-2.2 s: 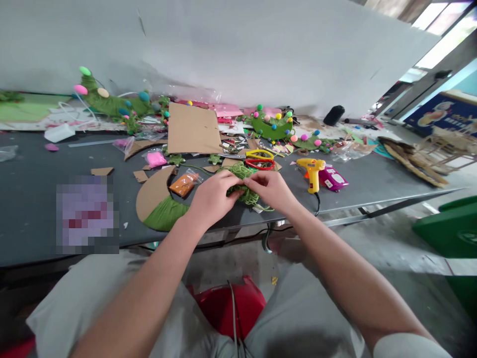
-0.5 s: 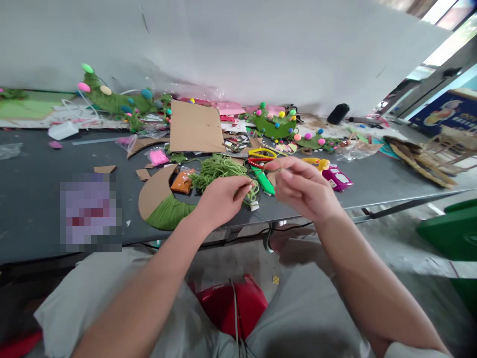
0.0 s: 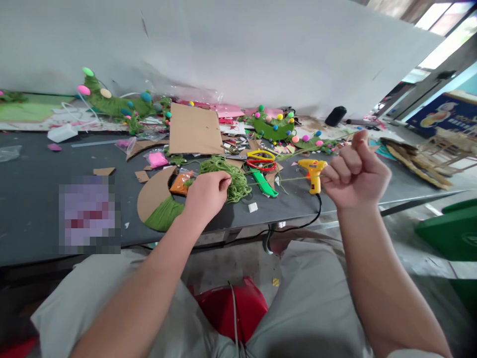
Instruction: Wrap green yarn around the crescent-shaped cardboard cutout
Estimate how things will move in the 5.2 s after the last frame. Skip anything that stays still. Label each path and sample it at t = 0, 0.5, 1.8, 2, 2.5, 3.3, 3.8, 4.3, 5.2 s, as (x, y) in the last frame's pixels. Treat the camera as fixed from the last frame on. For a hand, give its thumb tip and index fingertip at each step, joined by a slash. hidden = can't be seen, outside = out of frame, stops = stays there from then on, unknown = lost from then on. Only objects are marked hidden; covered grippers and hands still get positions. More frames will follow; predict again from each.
left hand: (229, 181)/(231, 184) (238, 184)/(249, 160) (252, 173)/(243, 193) (253, 172)/(246, 191) (236, 163)/(233, 174) (231, 159)/(230, 174) (250, 170)/(244, 187) (240, 168)/(242, 177) (251, 174)/(246, 192)
right hand: (357, 143)/(356, 140) (319, 165)/(313, 163) (296, 161)/(298, 152) (258, 187)/(265, 180) (261, 183)/(265, 193) (272, 175)/(271, 161) (247, 176)/(248, 182) (252, 187)/(257, 194) (250, 176)/(249, 186)

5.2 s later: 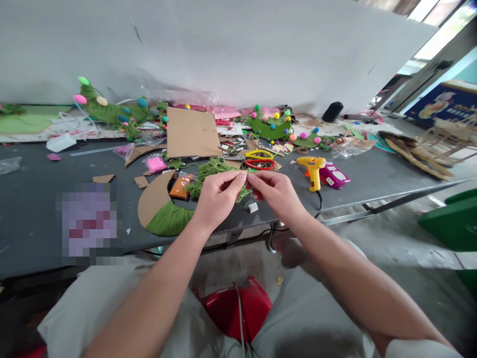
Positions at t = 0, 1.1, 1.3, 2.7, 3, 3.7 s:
tangled green yarn bundle: (212, 171) (212, 171) (212, 171) (224, 180) (253, 183) (284, 189)
loose green yarn strand: hidden hidden hidden (226, 152) (183, 138) (134, 145)
left hand: (248, 175)/(244, 193) (241, 177)/(241, 184) (241, 177)/(240, 185) (161, 135)/(160, 156) (152, 152)/(130, 149) (141, 146)/(129, 138)
right hand: (247, 177)/(248, 187) (255, 183)/(247, 168) (249, 189)/(245, 190) (300, 155)/(310, 167) (310, 146)/(315, 154) (305, 125)/(298, 147)

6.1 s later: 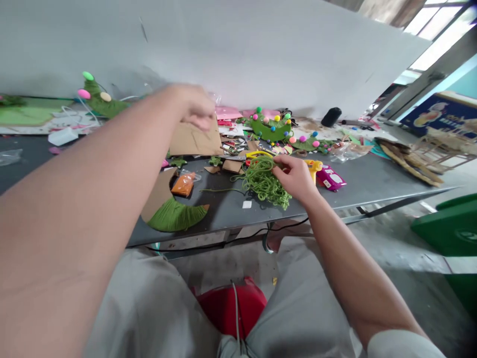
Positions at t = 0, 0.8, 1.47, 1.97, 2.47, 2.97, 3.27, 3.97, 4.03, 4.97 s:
tangled green yarn bundle: (266, 182) (265, 188) (267, 189) (249, 183) (237, 184) (235, 191) (236, 190) (239, 188) stops
loose green yarn strand: hidden hidden hidden (284, 180) (271, 182) (265, 184) (265, 181) (274, 181) stops
left hand: (219, 115)/(218, 113) (213, 167)/(218, 165) (236, 185)/(243, 155) (242, 181)/(245, 177) (232, 184)/(228, 181) (229, 180)/(232, 182) (223, 181)/(232, 179) (231, 185)/(232, 186) (230, 184)/(232, 185) (230, 192)/(232, 194)
right hand: (273, 168)/(268, 166) (274, 174)/(269, 174) (275, 169)/(271, 176) (354, 150)/(340, 154) unknown

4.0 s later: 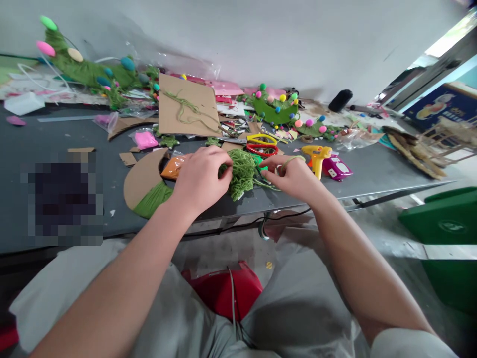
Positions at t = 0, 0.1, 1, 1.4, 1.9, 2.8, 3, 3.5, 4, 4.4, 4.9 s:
loose green yarn strand: (283, 165) (287, 164) (297, 162) (288, 170) (285, 181) (309, 150) (291, 175) stops
right hand: (264, 174)/(261, 171) (266, 171)/(264, 170) (287, 137)/(282, 151) (265, 170)/(270, 178) (282, 167)/(289, 171) (334, 130)/(324, 123) (310, 165)/(295, 158) (243, 165)/(242, 169) (307, 116)/(284, 135) (359, 102)/(317, 124) (278, 147)/(278, 146)

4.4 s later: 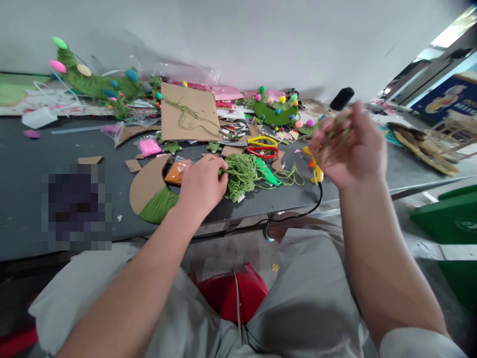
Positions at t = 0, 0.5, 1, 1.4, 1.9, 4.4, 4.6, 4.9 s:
tangled green yarn bundle: (241, 175) (240, 175) (241, 175) (239, 181) (240, 176) (239, 176) (228, 173) (228, 173)
left hand: (222, 173)/(227, 172) (226, 169)/(229, 169) (227, 172)/(230, 173) (229, 171)/(232, 172) (225, 170)/(228, 171) (223, 175)/(234, 160) (272, 201)/(285, 172) (288, 206)/(289, 206)
right hand: (354, 103)/(314, 126) (277, 149)/(277, 149) (266, 128)/(264, 115) (240, 173)/(242, 174) (300, 116)/(292, 130) unknown

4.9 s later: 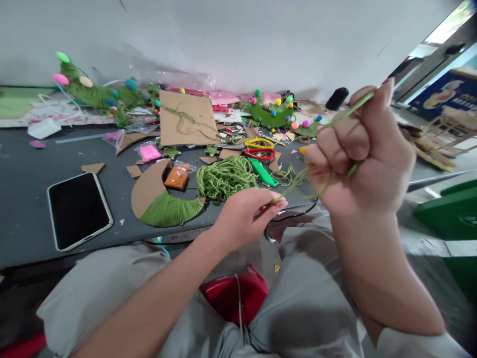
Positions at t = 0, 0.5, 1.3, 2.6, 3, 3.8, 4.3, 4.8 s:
loose green yarn strand: (291, 179) (291, 179) (291, 179) (164, 146) (235, 157) (156, 139) (164, 159) (202, 124)
left hand: (282, 205)/(283, 206) (259, 188)/(261, 195) (251, 172)/(252, 177) (98, 96)/(103, 102) (238, 174)/(249, 161) (92, 101)/(89, 110) (155, 116)/(147, 115) (223, 84)/(226, 83)
right hand: (375, 76)/(362, 113) (301, 148)/(300, 160) (259, 141)/(255, 137) (258, 157)/(256, 161) (247, 168)/(242, 171) (255, 171)/(253, 174) (256, 164)/(253, 164) (259, 181)/(253, 182)

